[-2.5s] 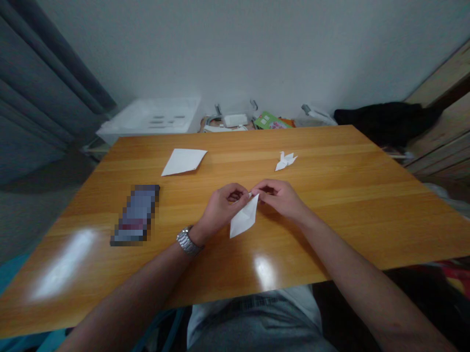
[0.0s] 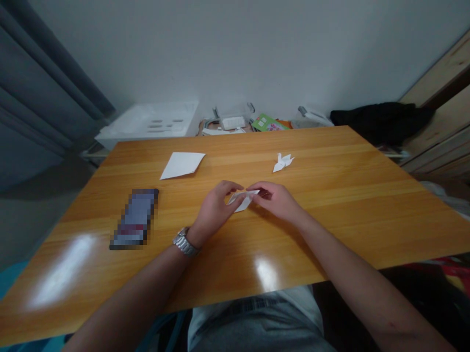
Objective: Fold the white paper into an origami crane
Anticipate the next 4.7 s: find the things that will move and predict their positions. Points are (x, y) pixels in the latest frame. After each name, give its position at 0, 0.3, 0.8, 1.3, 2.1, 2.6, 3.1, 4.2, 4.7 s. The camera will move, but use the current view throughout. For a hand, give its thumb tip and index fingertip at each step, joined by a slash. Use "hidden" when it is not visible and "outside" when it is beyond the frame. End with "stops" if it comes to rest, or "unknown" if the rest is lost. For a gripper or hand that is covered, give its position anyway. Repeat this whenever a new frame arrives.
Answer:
folded white origami paper: (244, 199) (241, 203) (240, 206) (240, 210) (245, 204) (244, 201) (246, 200) (249, 203) (251, 200)
left hand: (244, 196)/(242, 190) (245, 197)/(244, 196) (242, 195)/(243, 195) (249, 198)/(245, 197) (245, 193)/(239, 190) (240, 188)/(236, 189) (238, 187)/(236, 186) (243, 196)/(243, 197) (240, 189)/(240, 187)

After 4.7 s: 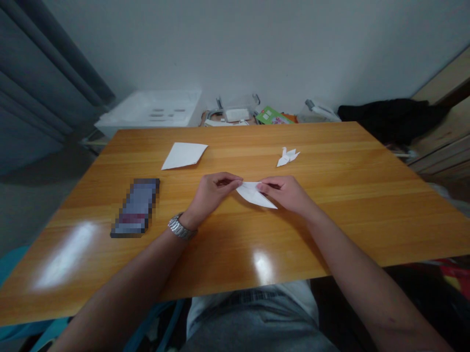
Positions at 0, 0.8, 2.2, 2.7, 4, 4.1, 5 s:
folded white origami paper: (253, 194) (255, 201) (248, 186) (249, 184) (249, 195) (250, 195) (247, 190)
left hand: (243, 182)/(242, 180) (249, 194)/(250, 192) (244, 187)/(235, 188) (249, 190)/(247, 184) (248, 191)/(249, 189) (248, 191)/(250, 188) (244, 186)/(243, 182)
right hand: (258, 186)/(255, 191) (255, 193)/(252, 195) (259, 180)/(255, 179) (253, 189)/(248, 179) (254, 189)/(252, 195) (256, 188)/(252, 193) (255, 187)/(250, 181)

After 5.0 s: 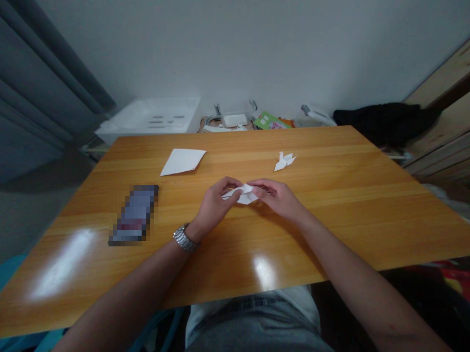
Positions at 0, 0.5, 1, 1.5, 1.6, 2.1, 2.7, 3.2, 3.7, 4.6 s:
folded white origami paper: (245, 195) (244, 196) (241, 192) (242, 190) (243, 191) (246, 194) (245, 194) (244, 194) (246, 201) (244, 208)
left hand: (242, 191)/(241, 187) (244, 191)/(244, 191) (241, 185)/(238, 187) (240, 184)/(238, 187) (241, 185)/(238, 187) (246, 190)/(242, 191) (245, 188)/(242, 190) (242, 187)/(239, 190) (248, 194)/(244, 198) (251, 196)/(247, 197)
right hand: (253, 191)/(247, 185) (252, 194)/(246, 187) (256, 190)/(250, 183) (259, 181)/(253, 174) (255, 186)/(252, 179) (256, 186)/(255, 183) (257, 186)/(257, 186) (257, 185)/(258, 187) (256, 186)/(255, 188) (251, 190)/(254, 190)

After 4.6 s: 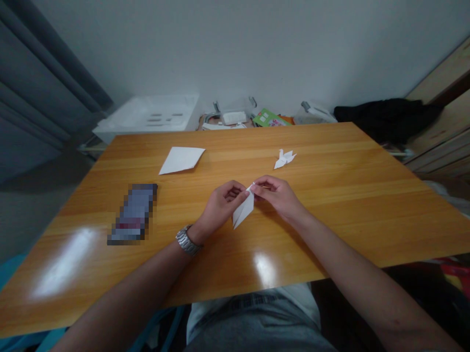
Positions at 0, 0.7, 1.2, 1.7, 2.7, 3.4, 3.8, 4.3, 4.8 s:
right hand: (251, 188)/(253, 188) (249, 190)/(252, 189) (256, 190)/(251, 186) (257, 192)/(254, 189) (250, 191)/(252, 189) (250, 191)/(249, 188) (250, 189)/(253, 191) (253, 184)/(254, 189) (241, 202)/(245, 202)

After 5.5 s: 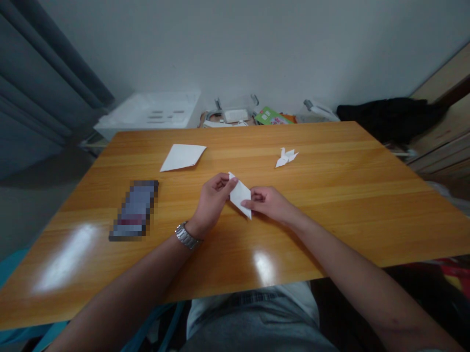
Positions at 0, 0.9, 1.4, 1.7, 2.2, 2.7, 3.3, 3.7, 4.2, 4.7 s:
folded white origami paper: (241, 197) (241, 189) (241, 190) (248, 202) (251, 192) (252, 190) (253, 190) (253, 189) (252, 188) (248, 190)
left hand: (239, 180)/(236, 185) (243, 184)/(240, 189) (244, 186)/(242, 190) (253, 199)/(247, 205) (253, 206)/(257, 194) (256, 216)/(256, 195) (256, 217)/(255, 195) (255, 216)/(255, 194) (253, 211)/(254, 191) (251, 220)/(249, 196)
right hand: (241, 204)/(248, 205) (242, 203)/(245, 206) (247, 195)/(249, 199) (250, 191)/(251, 191) (256, 182)/(260, 185) (253, 194)/(245, 177) (255, 197)/(248, 179) (259, 187)/(253, 171) (260, 192)/(251, 174) (256, 200)/(248, 180)

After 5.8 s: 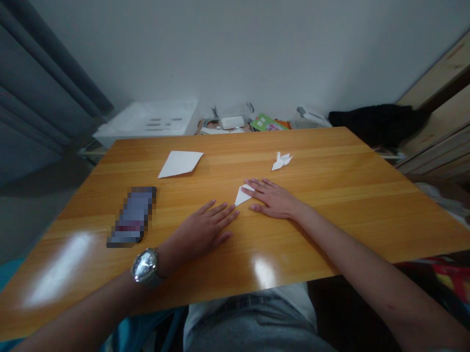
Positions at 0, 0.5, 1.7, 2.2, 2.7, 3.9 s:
left hand: (230, 233)/(238, 214) (241, 215)/(243, 199) (248, 213)/(245, 200) (246, 211)/(248, 196) (246, 213)/(248, 195) (239, 206)/(241, 196)

